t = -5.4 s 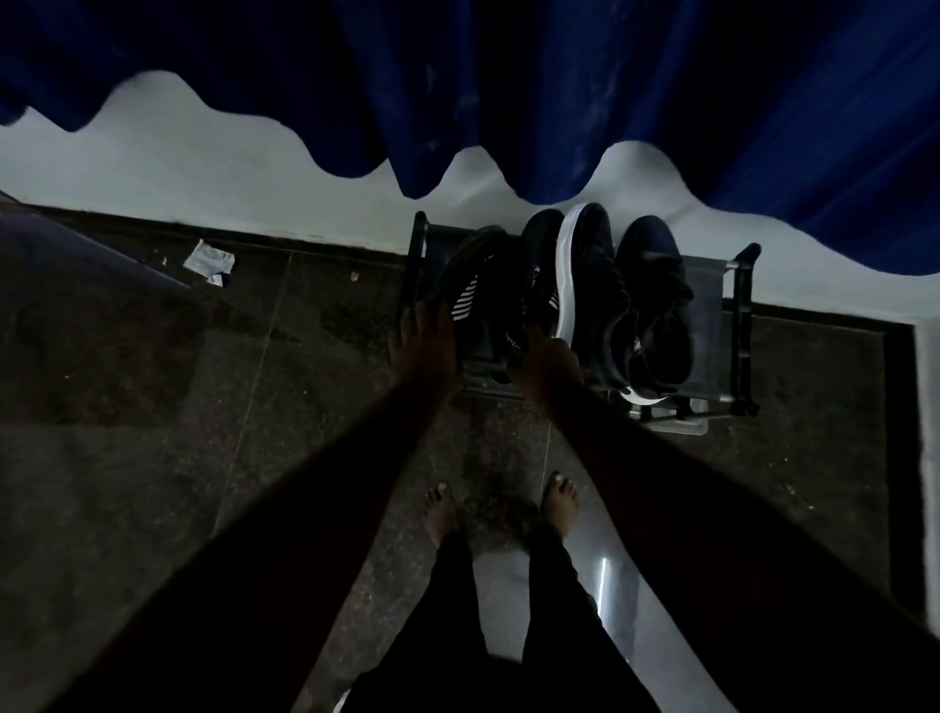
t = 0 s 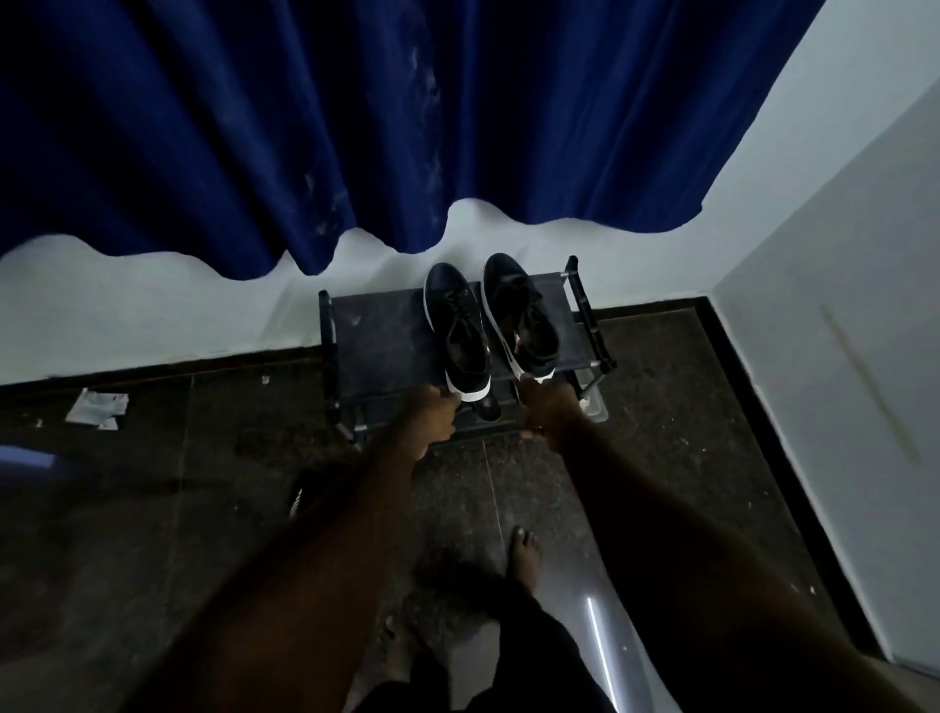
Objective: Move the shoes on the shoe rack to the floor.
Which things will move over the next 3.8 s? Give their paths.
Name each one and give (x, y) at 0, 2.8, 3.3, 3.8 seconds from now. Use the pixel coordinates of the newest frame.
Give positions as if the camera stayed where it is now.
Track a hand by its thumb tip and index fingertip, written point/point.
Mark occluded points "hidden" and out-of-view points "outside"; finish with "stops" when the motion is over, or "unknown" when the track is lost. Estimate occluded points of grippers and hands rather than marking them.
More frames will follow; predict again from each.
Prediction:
dark sneaker with white sole: (457, 331) hidden hidden (224, 588)
dark sneaker with white sole: (520, 318) hidden hidden (250, 559)

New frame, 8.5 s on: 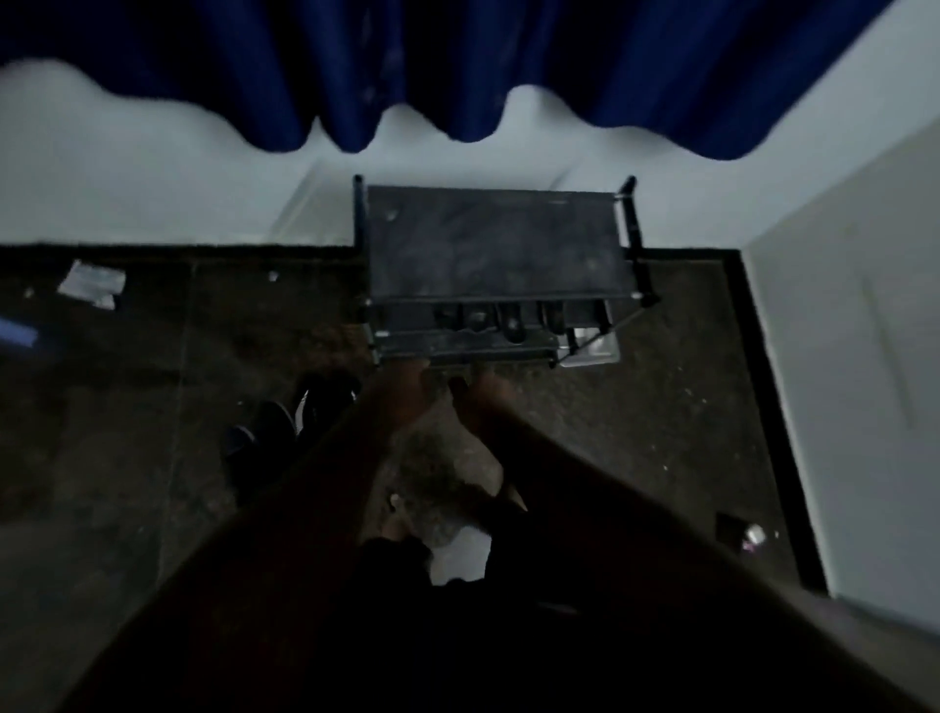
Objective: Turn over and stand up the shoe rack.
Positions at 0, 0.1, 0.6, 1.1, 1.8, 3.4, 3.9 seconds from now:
left hand: (431, 374)/(422, 376) (452, 377)/(436, 355) (520, 405)/(510, 374) (583, 380)/(568, 346) (538, 374)/(525, 351) (512, 292)/(512, 293) (509, 353)/(508, 362)
right hand: (454, 382)/(467, 371) (470, 370)/(484, 362) (562, 398)/(577, 392) (619, 376)/(635, 370) (570, 363)/(585, 352) (513, 291)/(514, 294) (516, 353)/(521, 354)

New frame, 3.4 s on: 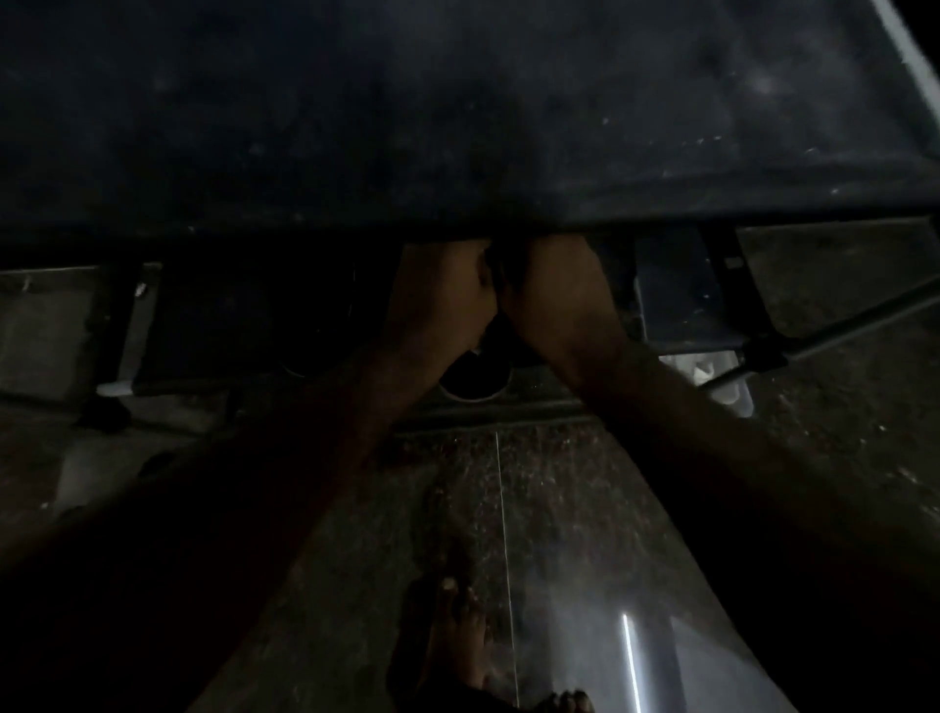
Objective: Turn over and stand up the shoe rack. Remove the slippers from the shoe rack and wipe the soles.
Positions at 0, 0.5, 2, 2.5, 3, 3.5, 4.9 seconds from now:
flat black slipper sole: (293, 330) (293, 330) (293, 330) (293, 330) (292, 315) (307, 486) (563, 489)
large clear plastic tub: (711, 382) (711, 382) (711, 382) (711, 382) (711, 382) (711, 382) (684, 424)
left hand: (491, 258)/(496, 262) (468, 444)/(466, 473) (442, 496)/(451, 488) (264, 375)/(303, 410) (285, 364)/(297, 363) (346, 538)/(350, 512) (535, 490)/(588, 494)
right hand: (489, 251)/(502, 266) (494, 443)/(513, 444) (461, 501)/(457, 477) (357, 436)/(357, 403) (354, 450)/(357, 403) (375, 507)/(366, 518) (612, 460)/(624, 433)

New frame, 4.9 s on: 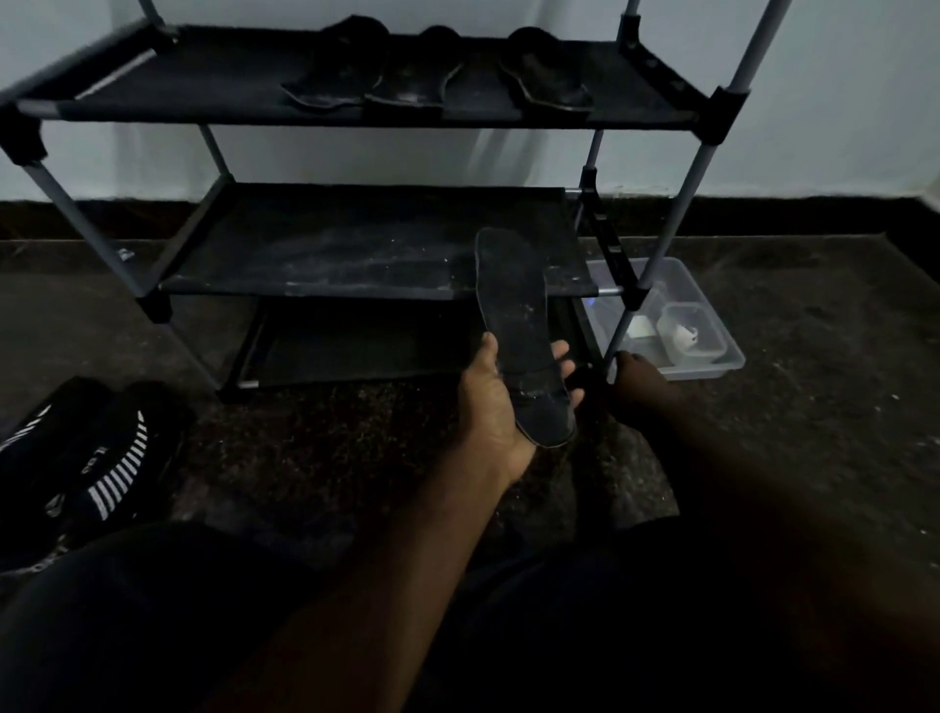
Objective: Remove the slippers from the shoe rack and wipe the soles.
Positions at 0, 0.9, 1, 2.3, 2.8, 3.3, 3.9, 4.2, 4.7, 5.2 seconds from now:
flat black slipper sole: (521, 335) (525, 360) (530, 362) (584, 357) (589, 357) (570, 356) (376, 321) (332, 295) (321, 296) (343, 303)
large clear plastic tub: (661, 319) (679, 397) (681, 405) stops
small clear plastic container: (690, 334) (690, 334) (690, 334) (722, 419) (716, 426) (710, 434) stops
crumpled white wipe: (686, 338) (686, 338) (686, 338) hidden hidden hidden (392, 340) (339, 346) (349, 366) (373, 365)
left hand: (489, 336)/(550, 339) (493, 354)/(565, 370) (494, 354)/(569, 369) (539, 345)/(625, 370) (546, 345)/(630, 370) (530, 346)/(610, 371) (346, 310)/(402, 330) (300, 314)/(375, 327) (285, 312)/(367, 311) (294, 314)/(371, 314)

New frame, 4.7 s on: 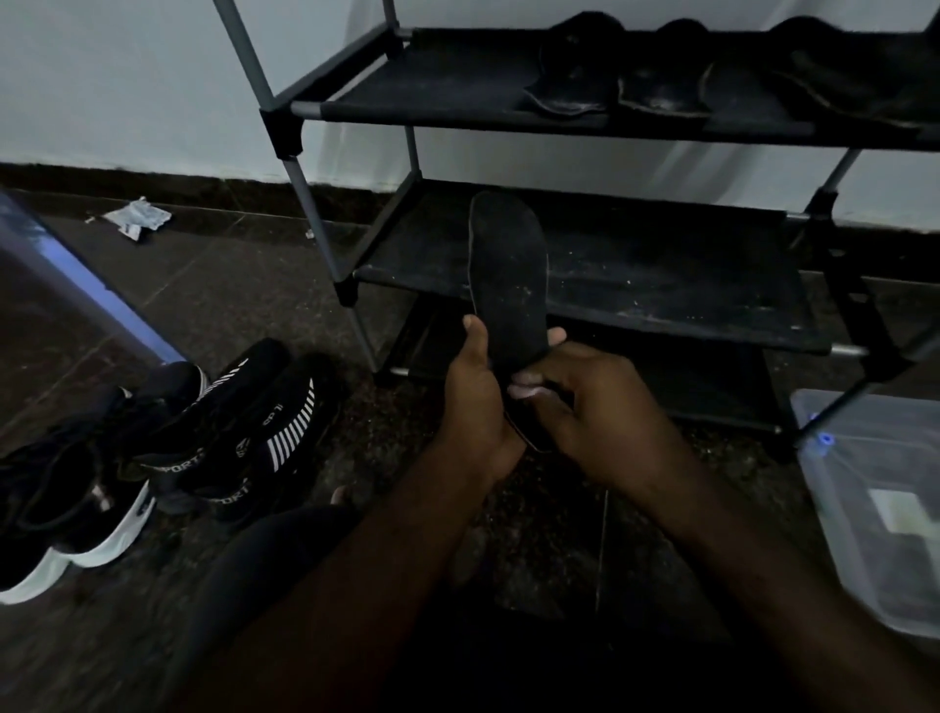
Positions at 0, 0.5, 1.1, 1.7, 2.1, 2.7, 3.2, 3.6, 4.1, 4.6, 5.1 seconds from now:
flat black slipper sole: (513, 312) (531, 321) (557, 351) (563, 347) (538, 341) (560, 344) (580, 347) (615, 360) (532, 344) (555, 321) (541, 330)
crumpled white wipe: (530, 391) (553, 395) (571, 420) (574, 459) (558, 449) (562, 428) (575, 421) (603, 389) (586, 440) (566, 424) (549, 465)
left hand: (471, 321)/(559, 336) (482, 326)/(555, 337) (526, 348)/(587, 365) (526, 348)/(617, 386) (504, 334)/(598, 370) (521, 339)/(605, 370) (542, 349)/(616, 373) (582, 378)/(614, 350) (479, 315)/(554, 317) (505, 331)/(603, 372) (506, 329)/(590, 362)
right hand: (525, 390)/(511, 386) (545, 393)/(535, 386) (562, 417)/(552, 413) (565, 415)/(545, 411) (547, 454)/(521, 402) (565, 417)/(547, 395) (578, 407)/(565, 387) (618, 373)/(614, 357) (582, 424)/(565, 410) (568, 412)/(552, 396) (539, 438)/(522, 431)

